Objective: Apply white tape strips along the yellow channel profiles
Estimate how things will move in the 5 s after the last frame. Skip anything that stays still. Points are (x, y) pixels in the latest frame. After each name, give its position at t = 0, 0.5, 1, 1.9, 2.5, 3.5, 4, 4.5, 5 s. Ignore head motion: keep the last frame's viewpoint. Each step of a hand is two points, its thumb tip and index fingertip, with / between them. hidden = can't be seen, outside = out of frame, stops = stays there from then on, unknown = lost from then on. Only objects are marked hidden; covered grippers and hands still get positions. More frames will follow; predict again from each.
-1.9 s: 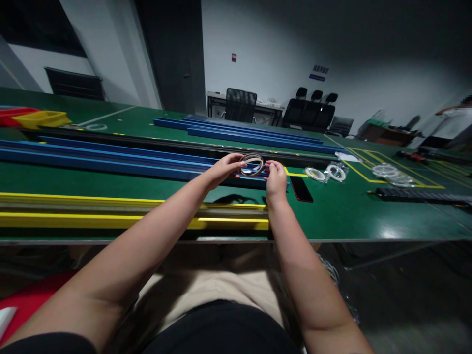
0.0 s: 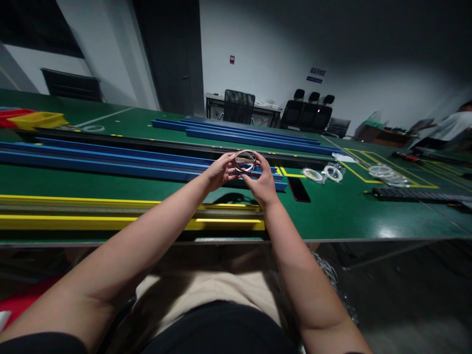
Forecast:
left hand: (238, 156)/(241, 155) (236, 155)/(236, 149) (238, 156)/(235, 156) (231, 151)/(232, 160) (236, 161)/(235, 166) (241, 174)/(241, 171) (240, 173)/(242, 169) (237, 173)/(238, 168) (235, 172)/(234, 163)
right hand: (245, 175)/(253, 152) (249, 175)/(253, 164) (244, 178)/(247, 171) (243, 178)/(247, 176) (250, 176)/(252, 174) (244, 178)/(242, 176) (242, 178)/(241, 176) (243, 175)/(243, 174) (311, 176)/(310, 172)

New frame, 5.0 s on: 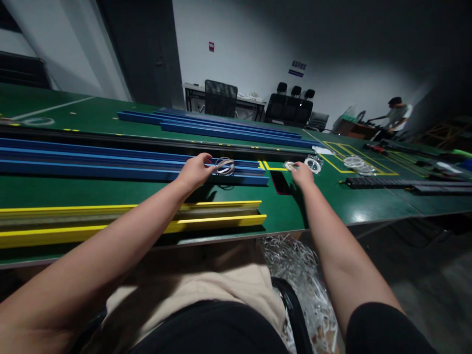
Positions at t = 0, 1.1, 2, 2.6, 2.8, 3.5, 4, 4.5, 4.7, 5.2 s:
white tape roll: (292, 166) (249, 157) (214, 163) (216, 166) (218, 166) (199, 149) (218, 160) (223, 147) (217, 148) (211, 157)
clear plastic wrapper: (292, 166) (249, 159) (213, 166) (215, 167) (218, 167) (227, 160) (216, 165) (218, 177) (213, 179) (288, 208)
left hand: (215, 168)/(213, 159) (221, 155)/(223, 151) (222, 156)/(213, 158) (216, 155)/(214, 160) (215, 153)/(215, 160) (181, 137)/(193, 143) (198, 139)/(205, 143) (220, 153)/(218, 148) (213, 148)/(213, 153) (211, 146)/(207, 152)
right hand: (292, 169)/(291, 165) (268, 153)/(262, 156) (221, 154)/(224, 159) (225, 154)/(223, 159) (229, 151)/(225, 158) (245, 153)/(239, 154) (231, 151)/(231, 156) (231, 148)/(230, 147) (207, 165)/(217, 151) (288, 193)/(283, 201)

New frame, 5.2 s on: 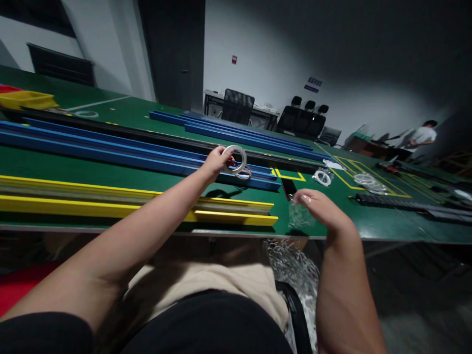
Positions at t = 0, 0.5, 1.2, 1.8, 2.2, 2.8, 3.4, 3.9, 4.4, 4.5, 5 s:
white tape roll: (234, 159) (224, 153) (217, 167) stops
clear plastic wrapper: (300, 212) (336, 281) hidden hidden hidden hidden hidden hidden hidden hidden hidden
long yellow channel profile: (133, 203) (133, 203) (133, 203) (127, 207) (164, 207) (195, 210) (230, 215) (227, 211) (226, 212) (226, 211) (229, 214)
left hand: (235, 149)/(230, 154) (225, 151)/(226, 154) (223, 174)/(220, 168) (176, 217)/(177, 196) (239, 222)/(234, 203) (175, 213)/(174, 194) (235, 219)/(228, 200) (186, 213)/(184, 192) (181, 211)/(176, 193) stops
right hand: (301, 199)/(295, 205) (343, 237)/(337, 226) (235, 213)/(241, 195) (276, 225)/(280, 211) (250, 205)/(255, 212) (297, 206)/(296, 210) (278, 222)/(276, 205) (285, 228)/(278, 206) (287, 223)/(278, 206) (289, 224)/(279, 207) (305, 211)/(293, 206)

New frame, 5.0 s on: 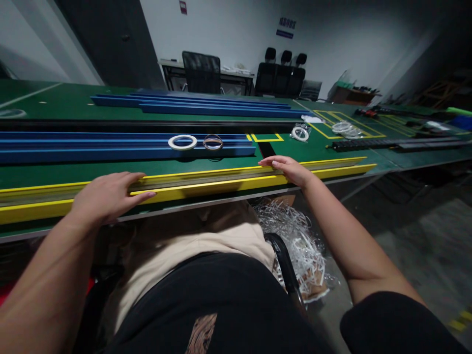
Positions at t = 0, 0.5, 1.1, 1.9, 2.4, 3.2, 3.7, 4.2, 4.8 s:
long yellow channel profile: (203, 184) (205, 184) (215, 183) (262, 178) (295, 170) (281, 173) stops
white tape backing strip: hidden hidden hidden hidden hidden (161, 187) (164, 187) (170, 186) (176, 180)
left hand: (151, 191)/(141, 177) (152, 192)/(141, 177) (191, 189)/(179, 177) (174, 195)/(163, 179) (213, 188)/(207, 175) (159, 191)/(160, 190) (158, 190)/(159, 191) (160, 187)/(160, 188) (164, 178)/(164, 181)
right hand: (272, 163)/(262, 162) (278, 156)/(265, 162) (232, 175)/(230, 173) (268, 167)/(271, 170) (236, 167)/(240, 175) (239, 172)/(239, 172) (238, 172)/(239, 172) (238, 170)/(239, 175) (230, 171)/(231, 168)

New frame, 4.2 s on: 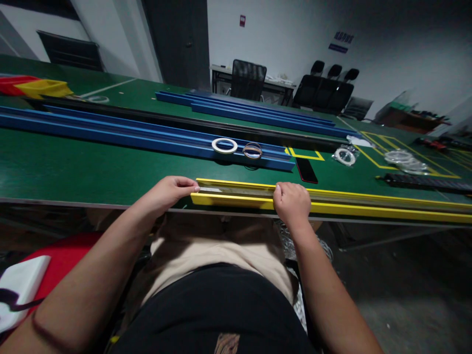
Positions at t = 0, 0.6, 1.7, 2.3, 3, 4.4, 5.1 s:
long yellow channel profile: (332, 203) (335, 203) (345, 204) (325, 204) (292, 199) (247, 195) (228, 196)
white tape backing strip: (209, 190) (219, 186) (281, 190) (274, 191) (263, 191) (262, 193) (279, 190)
left hand: (202, 189)/(200, 189) (210, 182)/(206, 184) (272, 209)/(261, 190) (217, 207)/(218, 182) (220, 202)/(218, 179) (219, 201)/(216, 177) (251, 208)/(242, 187)
right hand: (278, 187)/(277, 192) (271, 187)/(271, 184) (286, 189)/(293, 196) (278, 188)/(277, 187) (271, 185)/(280, 188) (264, 194)/(266, 195) (273, 192)/(274, 186)

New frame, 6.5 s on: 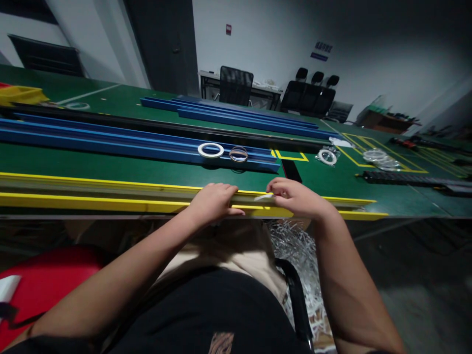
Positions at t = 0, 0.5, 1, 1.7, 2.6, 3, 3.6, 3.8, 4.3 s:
long yellow channel profile: (184, 200) (167, 199) (145, 198) (142, 199) (126, 196) (128, 197) (119, 196) stops
white tape backing strip: (267, 196) (267, 195) (265, 201) (284, 198) (284, 197) (346, 181) (332, 204) (335, 211) (322, 237)
left hand: (243, 214)/(237, 194) (160, 205)/(158, 183) (199, 209)/(199, 186) (252, 213)/(240, 197) (196, 207)/(194, 187) stops
right hand: (274, 200)/(279, 204) (261, 198)/(260, 188) (262, 210)/(262, 202) (288, 178)/(289, 184) (288, 189)/(297, 197) (342, 182)/(346, 170) (340, 203)/(342, 198) (338, 213)/(345, 207) (355, 201)/(355, 200)

